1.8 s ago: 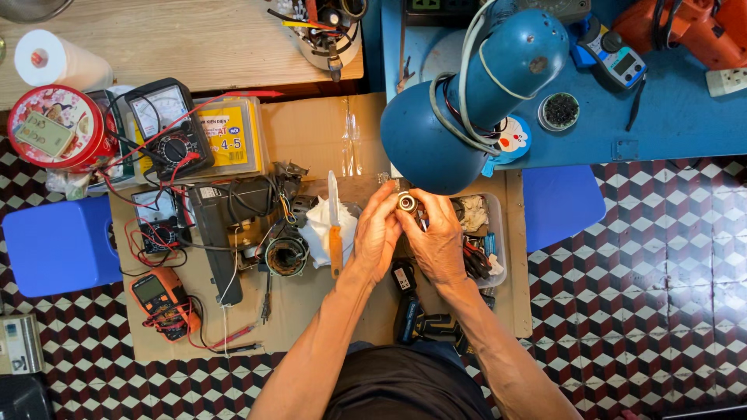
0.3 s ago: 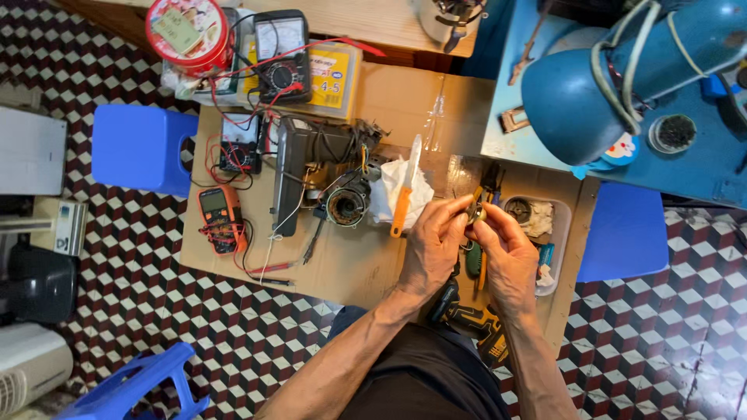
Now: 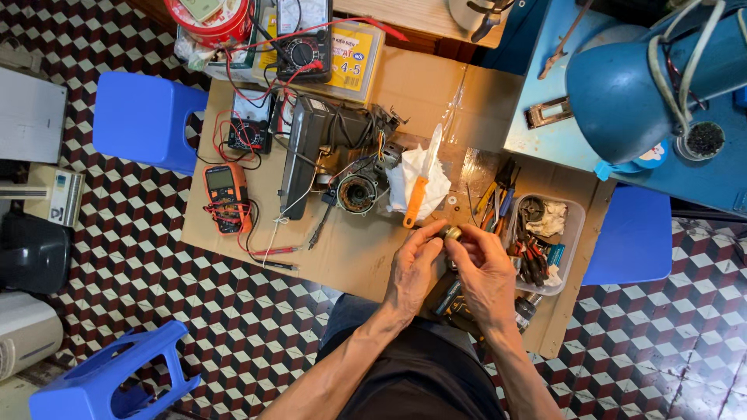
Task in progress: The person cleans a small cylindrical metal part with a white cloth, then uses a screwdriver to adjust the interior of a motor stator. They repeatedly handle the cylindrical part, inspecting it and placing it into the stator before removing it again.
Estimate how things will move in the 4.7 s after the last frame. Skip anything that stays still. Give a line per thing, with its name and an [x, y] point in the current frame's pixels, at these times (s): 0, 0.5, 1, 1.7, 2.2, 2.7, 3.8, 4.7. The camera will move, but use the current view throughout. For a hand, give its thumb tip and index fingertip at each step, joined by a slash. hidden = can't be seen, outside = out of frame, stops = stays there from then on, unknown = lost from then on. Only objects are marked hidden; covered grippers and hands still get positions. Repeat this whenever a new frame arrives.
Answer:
small cylindrical metal part: [452, 234] [391, 237] [346, 223] [331, 232] [311, 253] [300, 250] [298, 248] hidden
motor stator with copper windings: [356, 194] [356, 194] [356, 194] [356, 194] [356, 194] [357, 193] [353, 211] [404, 192]
left hand: [437, 239]/[445, 222] [386, 243]/[394, 229] [338, 225]/[344, 215] [322, 233]/[331, 223] [300, 254]/[311, 242] [290, 250]/[306, 237] [289, 245]/[306, 232] [391, 198]/[395, 205]
right hand: [450, 243]/[459, 224] [387, 252]/[397, 227] [420, 204]/[437, 195] [360, 230]/[372, 202] [340, 212]/[376, 195] [355, 193]/[367, 194] [364, 210]/[365, 234] [419, 187]/[440, 190]

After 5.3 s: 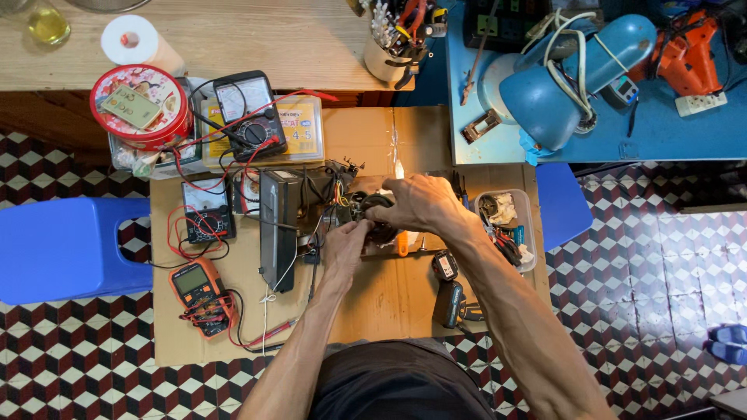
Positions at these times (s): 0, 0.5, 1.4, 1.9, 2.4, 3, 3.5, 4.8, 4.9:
motor stator with copper windings: [378, 215] [391, 211] [397, 213] [395, 212] [395, 211] [402, 211] stops
orange-handled knife: [400, 210] [400, 210] [432, 218] [416, 261] [423, 266] stops
left hand: [369, 221]/[374, 233] [369, 218]/[376, 233] [383, 215]/[367, 235] [378, 214]/[373, 230] [382, 215]/[372, 226] [387, 217]/[376, 228] [368, 223]/[371, 243] [366, 286]/[370, 276] [365, 278]/[363, 267]
right hand: [381, 209]/[398, 191] [395, 231]/[408, 228] [419, 240]/[417, 237] [407, 273]/[415, 270] [421, 211]/[413, 208] [426, 218]/[415, 211] [499, 264]/[495, 254] [379, 291]/[377, 285] [368, 287]/[367, 276]

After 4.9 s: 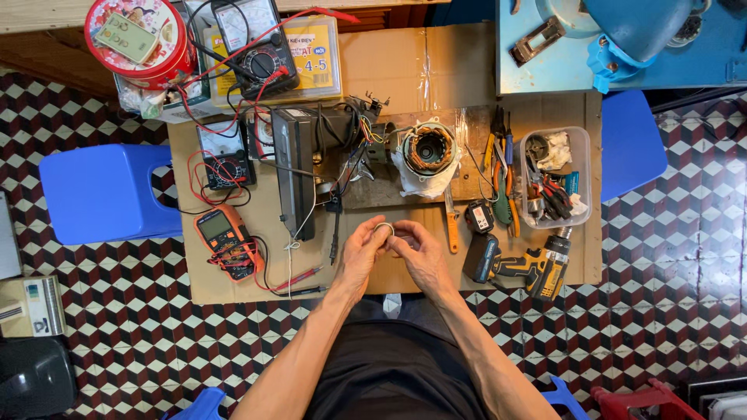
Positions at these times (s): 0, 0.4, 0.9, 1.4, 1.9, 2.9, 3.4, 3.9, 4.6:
small cylindrical metal part: [384, 233] [373, 199] [369, 192] [360, 194] [364, 199] stops
small stained white cloth: [557, 150] [557, 150] [557, 150] [557, 150] [557, 150] [551, 199] [526, 216] [533, 206] [532, 203]
left hand: [388, 226]/[387, 214] [378, 186]/[375, 180] [373, 185]/[367, 176] [351, 186]/[351, 179] [405, 250]/[405, 240] [544, 195]/[542, 188] [515, 214]/[518, 209] [520, 192]/[523, 183] [524, 223]/[530, 188]
right hand: [391, 235]/[391, 223] [372, 193]/[375, 184] [367, 185]/[371, 173] [364, 189]/[368, 173] [555, 211]/[550, 206] [579, 209]/[570, 198] [546, 220]/[542, 186] [553, 205]/[552, 198] [567, 196]/[569, 183]

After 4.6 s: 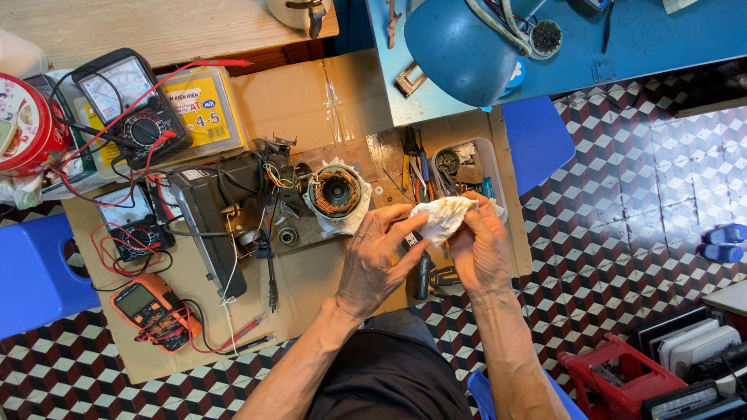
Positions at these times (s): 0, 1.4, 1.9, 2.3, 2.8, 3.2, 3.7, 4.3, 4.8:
small stained white cloth: [441, 217] [351, 237] [343, 229] [276, 208] [281, 227] [294, 224] [288, 222] [304, 223] [295, 239]
left hand: [426, 245]/[423, 215] [347, 247]/[348, 232] [334, 242]/[334, 218] [270, 215]/[277, 206] [274, 234]/[281, 223] [286, 228]/[295, 218] [282, 227]/[290, 217] [299, 227]/[308, 218] [291, 245]/[300, 235]
right hand: [467, 208]/[467, 194] [358, 243]/[358, 233] [378, 252]/[373, 232] [451, 234]/[451, 227] [415, 186]/[423, 184] [420, 206]/[422, 196] [420, 221]/[416, 222] [424, 218]/[423, 209] [419, 216]/[431, 204]

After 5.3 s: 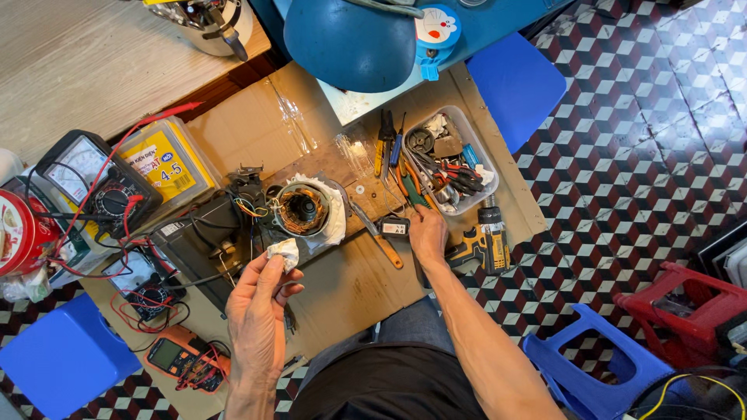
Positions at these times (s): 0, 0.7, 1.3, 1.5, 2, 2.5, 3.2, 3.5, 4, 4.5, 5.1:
small stained white cloth: [284, 253] [288, 261] [320, 253] [320, 239] [301, 212] [302, 221] [298, 244] [304, 241] [300, 225] [291, 199] [288, 196]
long metal tweezers: hidden hidden [424, 200] [422, 191] [366, 213] [352, 199] [353, 229] [363, 216] [366, 205] [314, 189] [325, 188]
left hand: [272, 263]/[281, 250] [278, 269]/[288, 258] [312, 261]/[320, 246] [313, 254]/[319, 235] [304, 223]/[290, 204] [292, 228]/[292, 213] [295, 249]/[298, 230] [300, 251]/[303, 232] [297, 234]/[290, 207] [336, 212]/[268, 163] [328, 215]/[272, 163]
right hand: [410, 200]/[411, 191] [415, 211]/[420, 213] [426, 203]/[429, 197] [411, 192]/[416, 186] [343, 227]/[342, 203] [336, 219]/[325, 199] [331, 246]/[321, 229] [350, 217]/[345, 208] [362, 211]/[357, 198] [305, 191]/[301, 185] [313, 192]/[310, 186]

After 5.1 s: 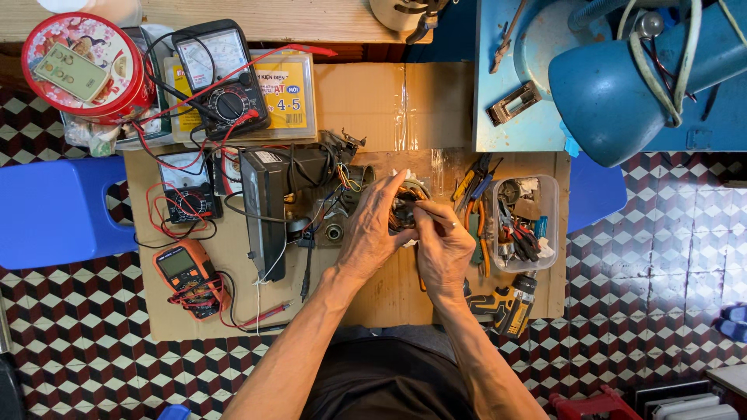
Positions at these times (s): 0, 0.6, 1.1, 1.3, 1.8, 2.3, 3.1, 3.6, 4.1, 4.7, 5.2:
long metal tweezers: [432, 215] [420, 221] [425, 217] [424, 219] [414, 223] [435, 206] [431, 214] [434, 210] [435, 214] [427, 215] [424, 220]
right hand: [420, 212]/[418, 204] [412, 219]/[410, 211] [418, 219]/[414, 211] [416, 217]/[412, 209] [411, 227]/[407, 219] [424, 205]/[424, 198] [417, 213]/[421, 204] [423, 205]/[420, 201] [425, 210]/[430, 202] [414, 215]/[417, 205] [414, 220]/[418, 210]

